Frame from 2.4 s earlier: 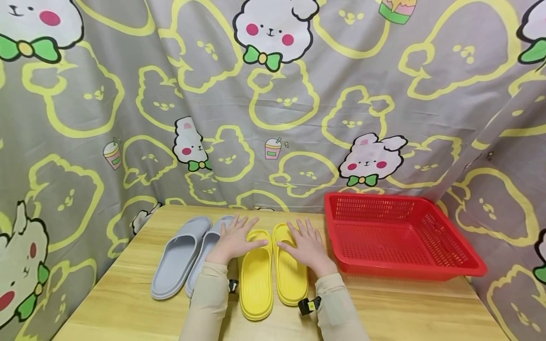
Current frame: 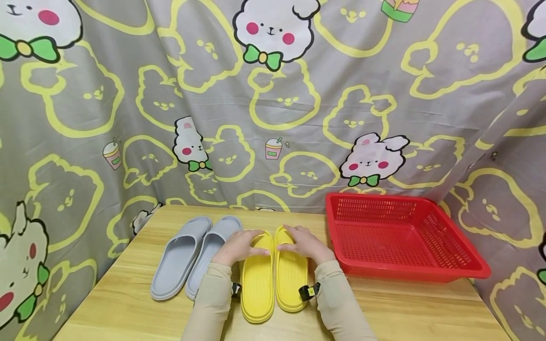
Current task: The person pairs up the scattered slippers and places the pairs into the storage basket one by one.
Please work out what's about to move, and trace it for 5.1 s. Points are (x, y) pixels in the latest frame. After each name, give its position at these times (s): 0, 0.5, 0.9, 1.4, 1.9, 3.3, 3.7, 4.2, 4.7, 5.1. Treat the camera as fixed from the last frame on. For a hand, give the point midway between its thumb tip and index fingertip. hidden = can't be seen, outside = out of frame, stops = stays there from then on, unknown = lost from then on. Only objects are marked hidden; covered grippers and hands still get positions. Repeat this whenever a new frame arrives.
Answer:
yellow slipper: (258, 273) (258, 268) (258, 264) (257, 262) (256, 261) (251, 254) (250, 250) (247, 244) (244, 238) (242, 234)
yellow slipper: (291, 267) (291, 265) (291, 263) (291, 262) (292, 260) (292, 256) (292, 252) (294, 246) (295, 241) (297, 237)
left hand: (267, 243) (267, 239) (266, 237) (264, 237) (263, 237) (255, 231) (250, 228) (246, 225) (241, 221) (236, 217)
right hand: (281, 238) (282, 236) (283, 236) (284, 236) (285, 236) (287, 234) (289, 231) (293, 226) (297, 222) (301, 218)

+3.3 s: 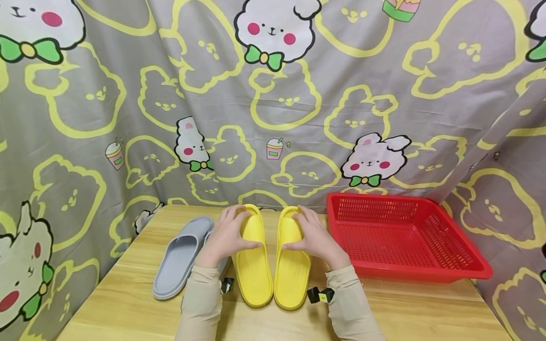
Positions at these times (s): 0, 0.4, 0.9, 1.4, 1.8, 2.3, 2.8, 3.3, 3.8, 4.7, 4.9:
yellow slipper: (252, 254) (251, 250) (249, 244) (245, 238) (243, 234) (239, 229) (231, 224) (229, 219) (229, 215) (234, 212) (236, 211)
yellow slipper: (293, 256) (293, 252) (295, 246) (296, 241) (298, 237) (299, 232) (300, 227) (301, 222) (305, 218) (311, 212) (311, 211)
left hand: (256, 231) (252, 228) (247, 225) (243, 221) (237, 217) (230, 213) (219, 209) (213, 206) (211, 204) (215, 201) (217, 201)
right hand: (288, 234) (290, 231) (294, 227) (298, 222) (302, 218) (305, 215) (309, 211) (311, 207) (316, 205) (325, 201) (326, 201)

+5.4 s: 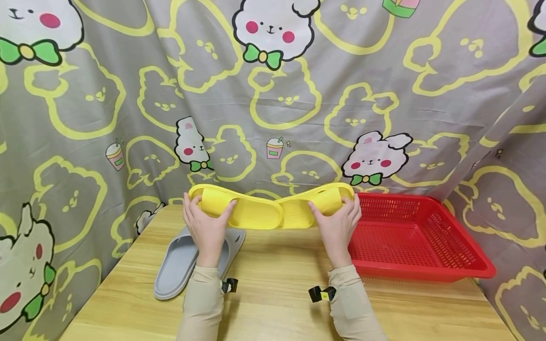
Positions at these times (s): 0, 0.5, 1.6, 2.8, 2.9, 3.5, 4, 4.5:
yellow slipper: (235, 208) (240, 209) (245, 209) (250, 209) (250, 209) (251, 210) (259, 212) (262, 212)
yellow slipper: (311, 207) (309, 206) (306, 206) stops
left hand: (218, 201) (222, 201) (229, 202) (235, 206) (236, 206) (242, 209) (247, 209) (251, 211)
right hand: (326, 202) (325, 203) (319, 207) (314, 210) (313, 211) (312, 212) (314, 211) (317, 209)

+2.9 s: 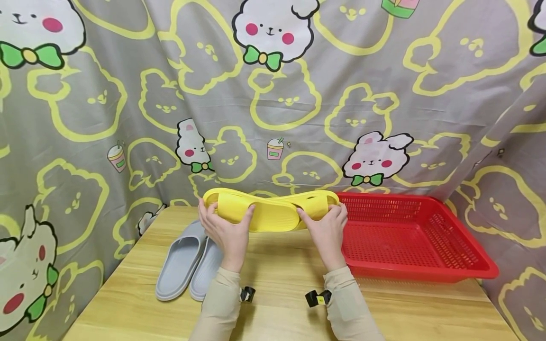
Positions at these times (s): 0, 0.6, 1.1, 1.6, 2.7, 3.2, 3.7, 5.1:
yellow slipper: (251, 210) (251, 211) (260, 213) (263, 213) (274, 210) (273, 215) (272, 217) (277, 215)
left hand: (236, 207) (242, 210) (247, 210) (251, 212) (264, 214) (258, 219) (257, 222) (263, 219)

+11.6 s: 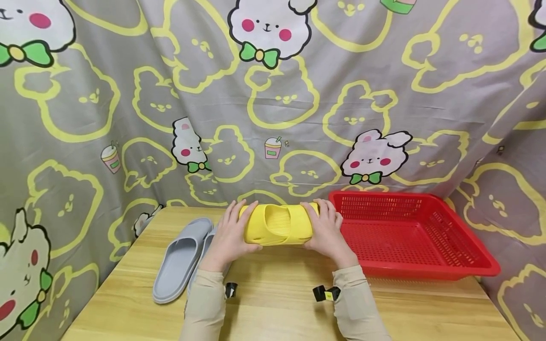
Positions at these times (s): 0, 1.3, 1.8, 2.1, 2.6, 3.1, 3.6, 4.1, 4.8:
yellow slipper: (272, 224) (278, 219) (285, 218) (295, 215) (315, 210) (337, 205) (354, 203) (365, 202) (374, 203)
yellow slipper: (293, 222) (301, 218) (310, 216) (320, 213) (342, 209) (364, 205) (382, 203) (394, 202) (403, 203)
left hand: (260, 226) (254, 217) (256, 218) (259, 216) (266, 214) (278, 213) (298, 215) (321, 226) (348, 241)
right hand: (303, 226) (311, 221) (320, 220) (332, 217) (355, 214) (379, 210) (398, 206) (411, 205) (419, 205)

